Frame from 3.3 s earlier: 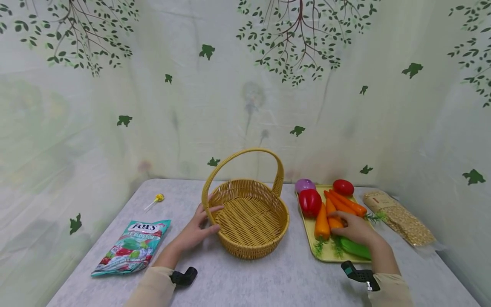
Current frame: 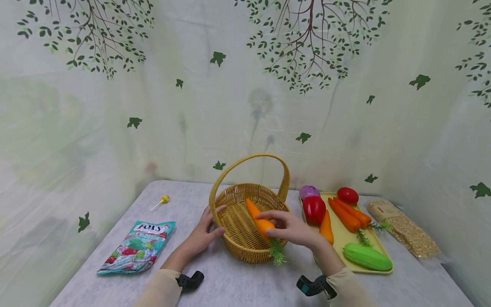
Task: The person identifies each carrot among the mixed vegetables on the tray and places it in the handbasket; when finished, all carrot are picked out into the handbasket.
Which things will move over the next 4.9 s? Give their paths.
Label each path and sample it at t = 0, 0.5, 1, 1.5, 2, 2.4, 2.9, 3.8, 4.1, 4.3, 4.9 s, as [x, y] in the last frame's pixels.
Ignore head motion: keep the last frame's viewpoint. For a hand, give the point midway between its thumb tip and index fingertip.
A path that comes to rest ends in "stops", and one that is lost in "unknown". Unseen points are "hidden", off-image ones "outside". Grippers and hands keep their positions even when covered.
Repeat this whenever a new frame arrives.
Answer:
orange carrot with green top: [260, 219] [245, 216] [241, 221] [236, 225] stops
right hand: [254, 224] [237, 220] [231, 226] [229, 230] [230, 229] [232, 228] [231, 228] [249, 216] [264, 214] [277, 215] [310, 219]

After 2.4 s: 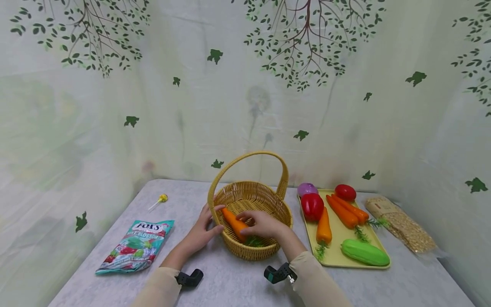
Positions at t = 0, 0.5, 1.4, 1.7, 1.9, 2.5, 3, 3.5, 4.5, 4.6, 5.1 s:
orange carrot with green top: [324, 227] [324, 227] [324, 227] [324, 227] [324, 227] [324, 227] [324, 226] [323, 225] [335, 215] [334, 215] [328, 206]
right hand: [230, 226] [229, 226] [247, 214] [263, 212] [275, 213] [309, 216] [312, 228] [310, 231] [320, 221] [320, 220] [318, 213]

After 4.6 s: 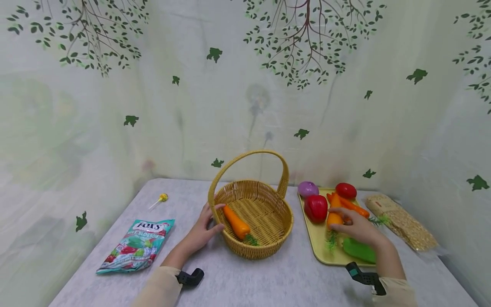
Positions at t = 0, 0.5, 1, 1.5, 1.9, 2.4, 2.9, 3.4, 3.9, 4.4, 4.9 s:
orange carrot with green top: [335, 214] [328, 206] [322, 209] [312, 215] [304, 218] [286, 214] [266, 212] [250, 216] [245, 216] stops
right hand: [321, 219] [319, 212] [315, 214] [308, 220] [301, 220] [284, 217] [263, 214] [245, 218] stops

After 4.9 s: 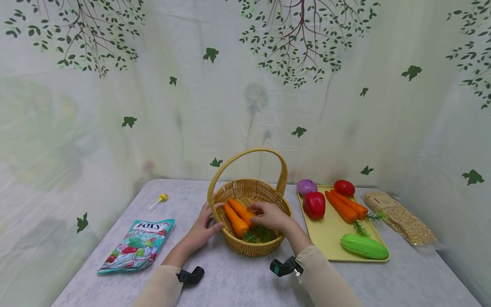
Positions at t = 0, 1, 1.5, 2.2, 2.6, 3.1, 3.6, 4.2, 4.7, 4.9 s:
orange carrot with green top: [342, 208] [342, 208] [342, 208] [342, 208] [342, 208] [336, 205] [334, 206] stops
right hand: [241, 214] [255, 209] [265, 208] [314, 197] [324, 206] [331, 211] [328, 214] stops

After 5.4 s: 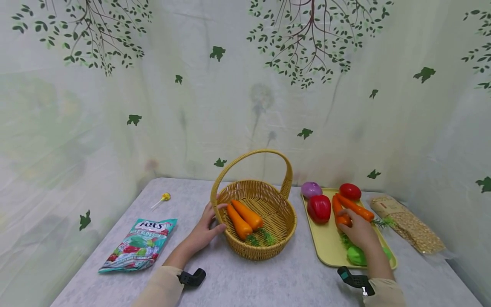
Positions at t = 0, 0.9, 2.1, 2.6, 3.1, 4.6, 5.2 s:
orange carrot with green top: [341, 213] [345, 205] [337, 192] [326, 190] [319, 193] [269, 206] [264, 207]
right hand: [331, 219] [338, 212] [335, 195] [330, 192] [325, 192] [267, 208] [260, 208]

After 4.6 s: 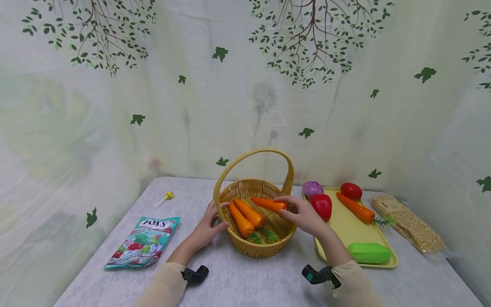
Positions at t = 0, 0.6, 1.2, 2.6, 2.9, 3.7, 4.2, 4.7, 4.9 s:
orange carrot with green top: [271, 205] [265, 206] [258, 207] stops
right hand: [269, 206] [261, 207] [256, 209] [260, 206] [263, 209] [295, 199] [339, 197] [348, 208] [341, 213]

